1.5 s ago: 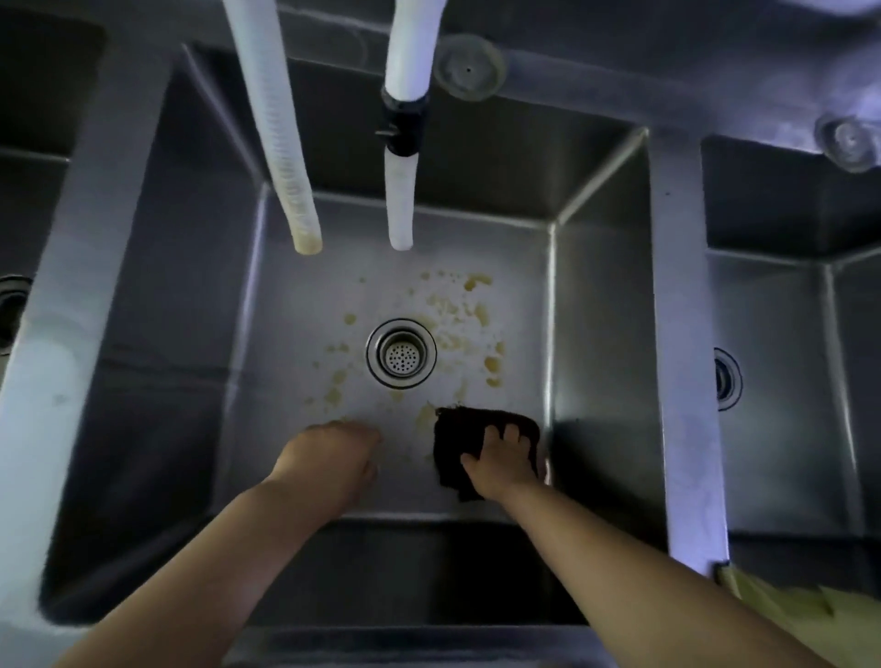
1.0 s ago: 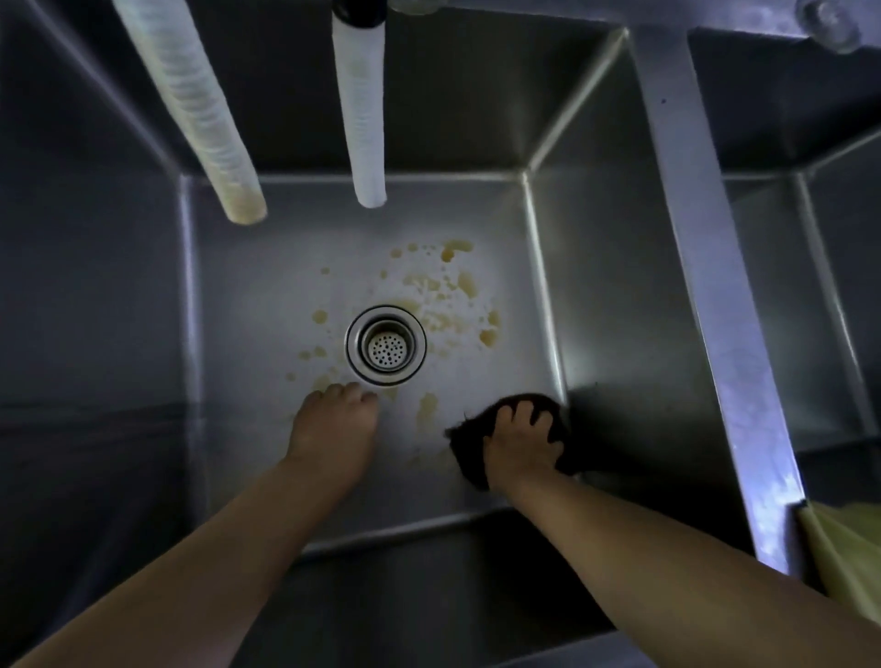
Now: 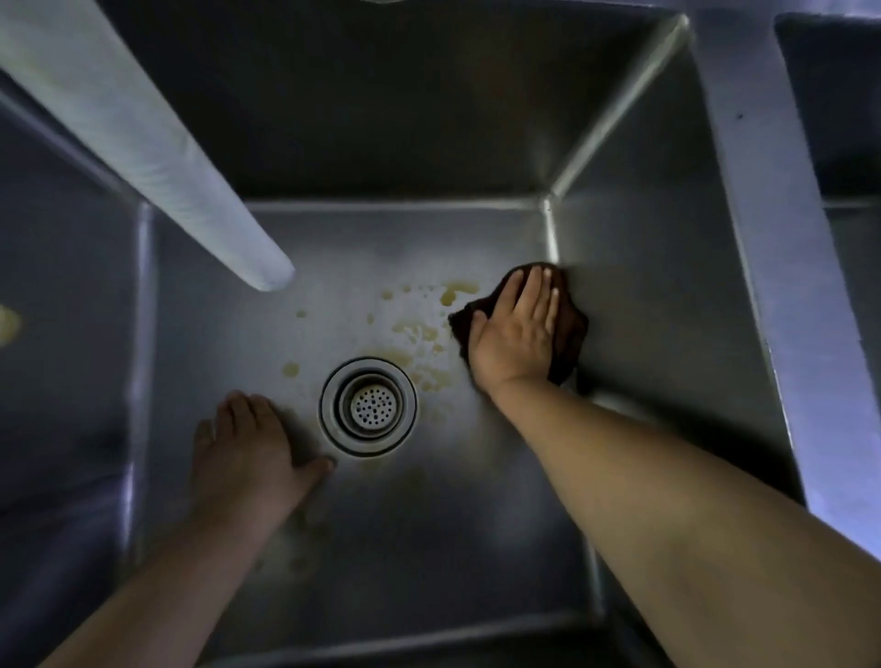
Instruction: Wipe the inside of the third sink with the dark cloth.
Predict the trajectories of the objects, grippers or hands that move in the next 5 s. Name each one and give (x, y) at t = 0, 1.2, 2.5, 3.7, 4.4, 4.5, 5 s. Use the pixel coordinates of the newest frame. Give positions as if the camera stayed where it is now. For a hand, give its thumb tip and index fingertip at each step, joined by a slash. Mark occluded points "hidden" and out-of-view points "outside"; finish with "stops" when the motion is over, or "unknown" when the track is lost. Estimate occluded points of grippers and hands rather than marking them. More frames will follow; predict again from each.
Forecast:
dark brown cloth: (520, 324) (490, 386) (517, 269) (496, 273) (316, 269) (281, 266) (213, 357)
left hand: (335, 456)/(253, 394) (334, 461)/(250, 390) (336, 462)/(250, 390) (332, 466)/(247, 389) (161, 572)/(135, 493) (166, 566)/(130, 483) (172, 563)/(151, 532)
right hand: (478, 316)/(521, 273) (450, 391)/(463, 334) (494, 259)/(523, 225) (466, 274)/(490, 231) (264, 268)/(291, 214) (229, 265)/(257, 209) (177, 386)/(163, 326)

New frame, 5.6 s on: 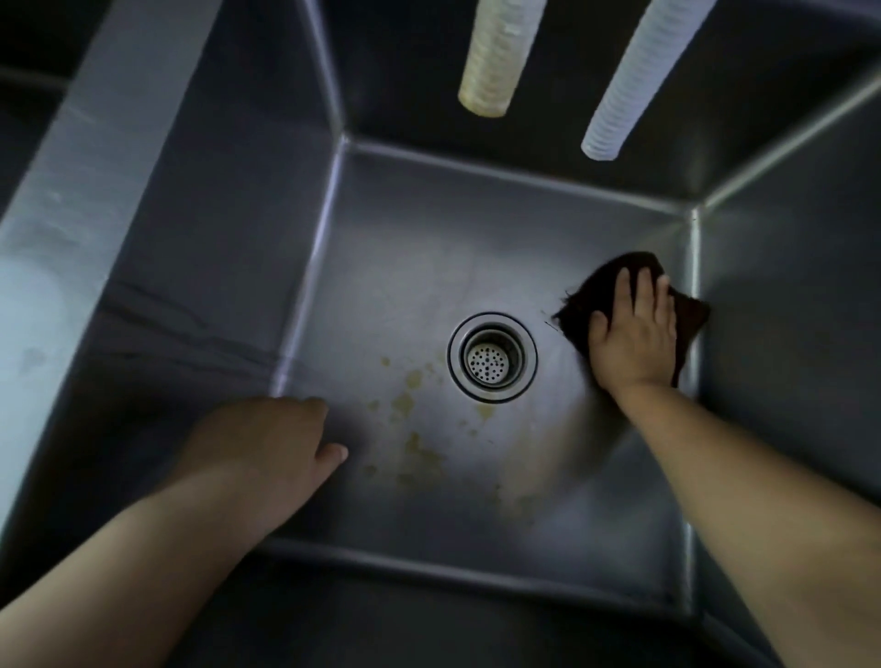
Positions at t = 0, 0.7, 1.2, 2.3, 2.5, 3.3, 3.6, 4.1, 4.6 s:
dark brown cloth: (629, 318) (384, 289) (390, 458) (546, 425) (576, 341) (487, 433) (598, 313) (595, 504) (494, 471)
left hand: (359, 431)/(331, 401) (342, 449)/(316, 428) (308, 469)/(300, 452) (337, 476)/(315, 452) (347, 471)/(322, 446) (349, 474)/(336, 441) (351, 465)/(323, 450) (351, 448)/(327, 425) (171, 527)/(168, 504)
right hand: (599, 317)/(628, 278) (342, 307)/(344, 253) (377, 493)/(343, 449) (517, 454)/(506, 392) (539, 352)/(552, 301) (467, 468)/(451, 412) (567, 324)/(577, 277) (569, 553)/(558, 480) (459, 507)/(447, 440)

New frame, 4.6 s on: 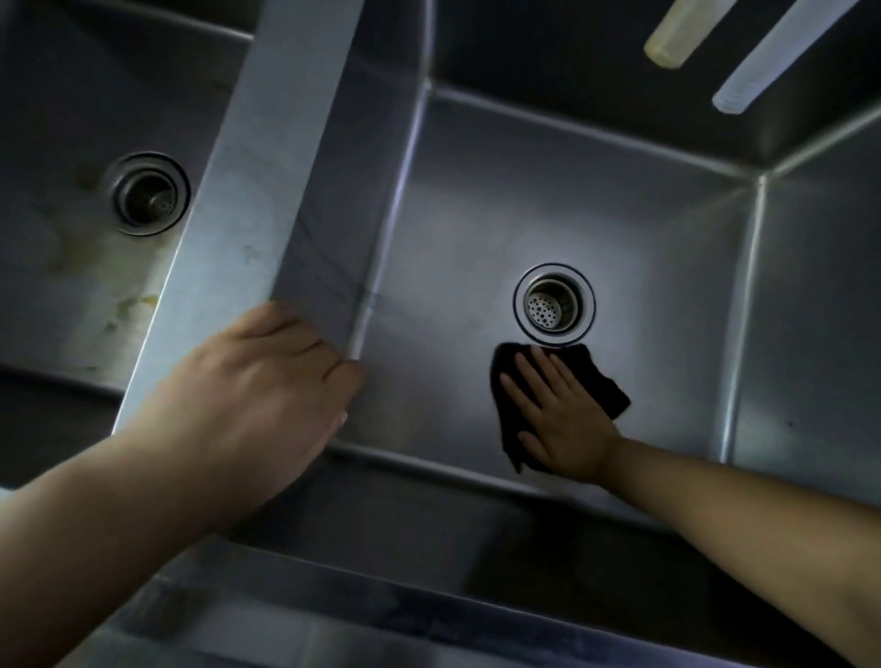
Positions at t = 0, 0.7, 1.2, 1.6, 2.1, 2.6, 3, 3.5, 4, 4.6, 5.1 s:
dark brown cloth: (553, 404) (408, 370) (605, 455) (507, 424) (453, 416) (454, 392) (475, 205) (455, 327) (452, 236) (649, 213) (645, 346)
left hand: (343, 400)/(333, 386) (332, 375)/(315, 393) (313, 378)/(310, 400) (312, 377)/(311, 397) (315, 378)/(311, 400) (314, 369)/(310, 392) (323, 369)/(313, 392) (324, 365)/(312, 387) (340, 384)/(345, 400) (478, 344)/(478, 335) (510, 335)/(494, 323)
right hand: (520, 432)/(511, 375) (371, 411)/(367, 349) (582, 490)/(544, 450) (500, 469)/(459, 438) (443, 459)/(410, 427) (439, 430)/(404, 386) (449, 228)/(442, 175) (427, 370)/(408, 314) (421, 260)/(420, 206) (616, 215)/(642, 171) (600, 344)/(632, 303)

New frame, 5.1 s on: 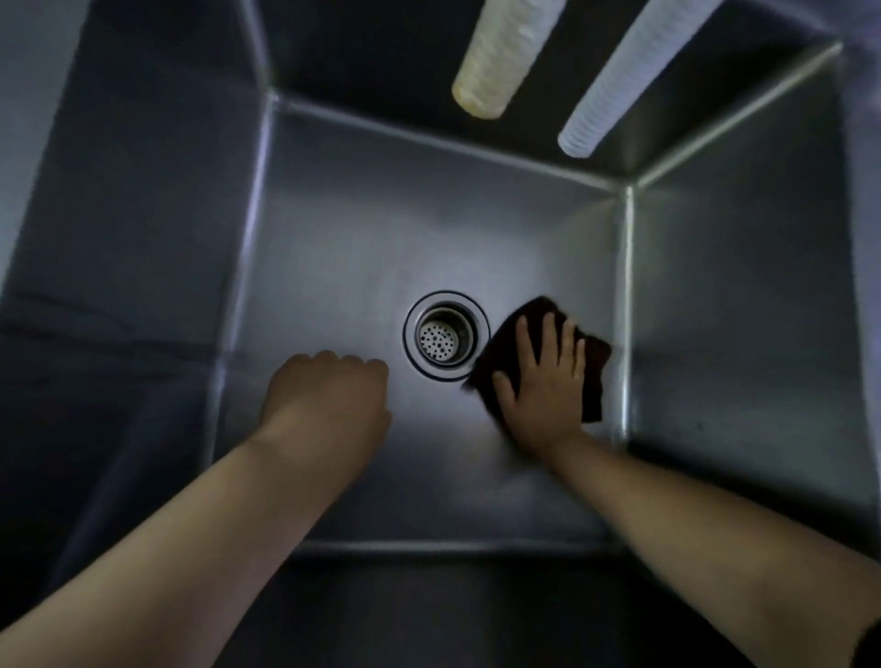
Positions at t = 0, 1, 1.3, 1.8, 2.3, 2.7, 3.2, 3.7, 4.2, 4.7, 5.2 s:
dark brown cloth: (541, 369) (577, 363) (577, 439) (477, 503) (574, 430) (491, 328) (481, 339) (474, 326) (476, 333) stops
left hand: (391, 392)/(372, 378) (407, 403)/(384, 383) (407, 401)/(386, 394) (405, 394)/(377, 377) (404, 390)/(373, 381) (393, 382)/(366, 376) (389, 410)/(378, 389) (415, 378)/(433, 313) stops
right hand: (497, 373)/(524, 324) (541, 364)/(575, 322) (542, 421)/(595, 401) (462, 451)/(516, 480) (564, 390)/(613, 418) (462, 341)/(469, 291) (428, 360)/(433, 358) (425, 371)/(435, 325) (416, 365)/(432, 325) (422, 357)/(434, 319) (430, 360)/(441, 356)

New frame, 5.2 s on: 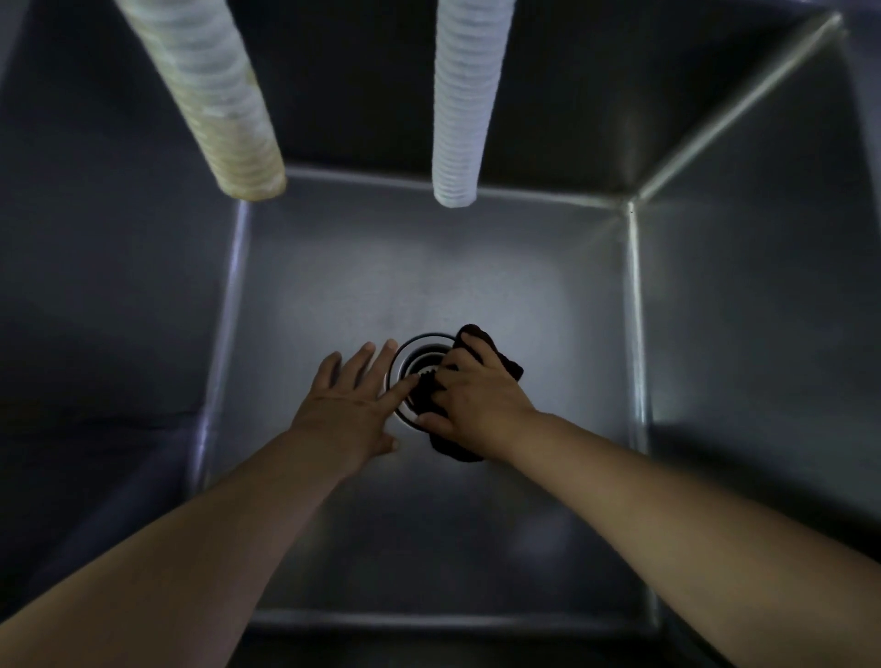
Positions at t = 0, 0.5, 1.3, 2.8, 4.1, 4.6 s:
dark brown cloth: (468, 383) (468, 383) (561, 363) (324, 315) (411, 519) (590, 534)
left hand: (400, 433)/(416, 363) (401, 434)/(415, 366) (301, 506)/(336, 422) (246, 458)/(229, 416) (256, 467)/(225, 455) outside
right hand: (410, 411)/(431, 403) (409, 406)/(426, 368) (523, 373)/(534, 320) (296, 353)/(279, 298) (425, 571)/(374, 537) (604, 561)/(559, 481)

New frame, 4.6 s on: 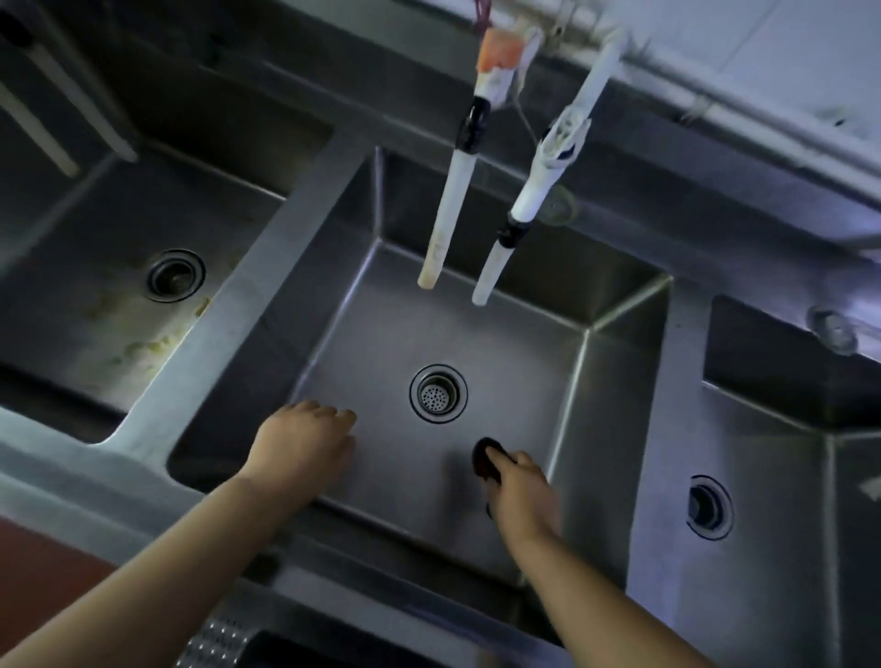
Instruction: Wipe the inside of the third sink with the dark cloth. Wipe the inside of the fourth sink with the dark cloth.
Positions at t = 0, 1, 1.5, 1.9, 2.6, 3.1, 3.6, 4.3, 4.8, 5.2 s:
dark brown cloth: (491, 466) (77, 403) outside (57, 308) (183, 332) (259, 257) (213, 349) (253, 223) (254, 261) (205, 227)
left hand: (337, 446)/(329, 447) outside outside outside (62, 267)/(62, 269) (83, 263)/(97, 254) (82, 267)/(89, 260) (88, 264)/(87, 251) (34, 243)/(40, 231) outside
right hand: (493, 476)/(486, 440) (61, 400)/(97, 353) outside (50, 316)/(68, 274) (151, 345)/(189, 319) (236, 251)/(273, 236) (175, 350)/(231, 334) (220, 218)/(251, 195) (238, 264)/(254, 231) (177, 218)/(208, 203)

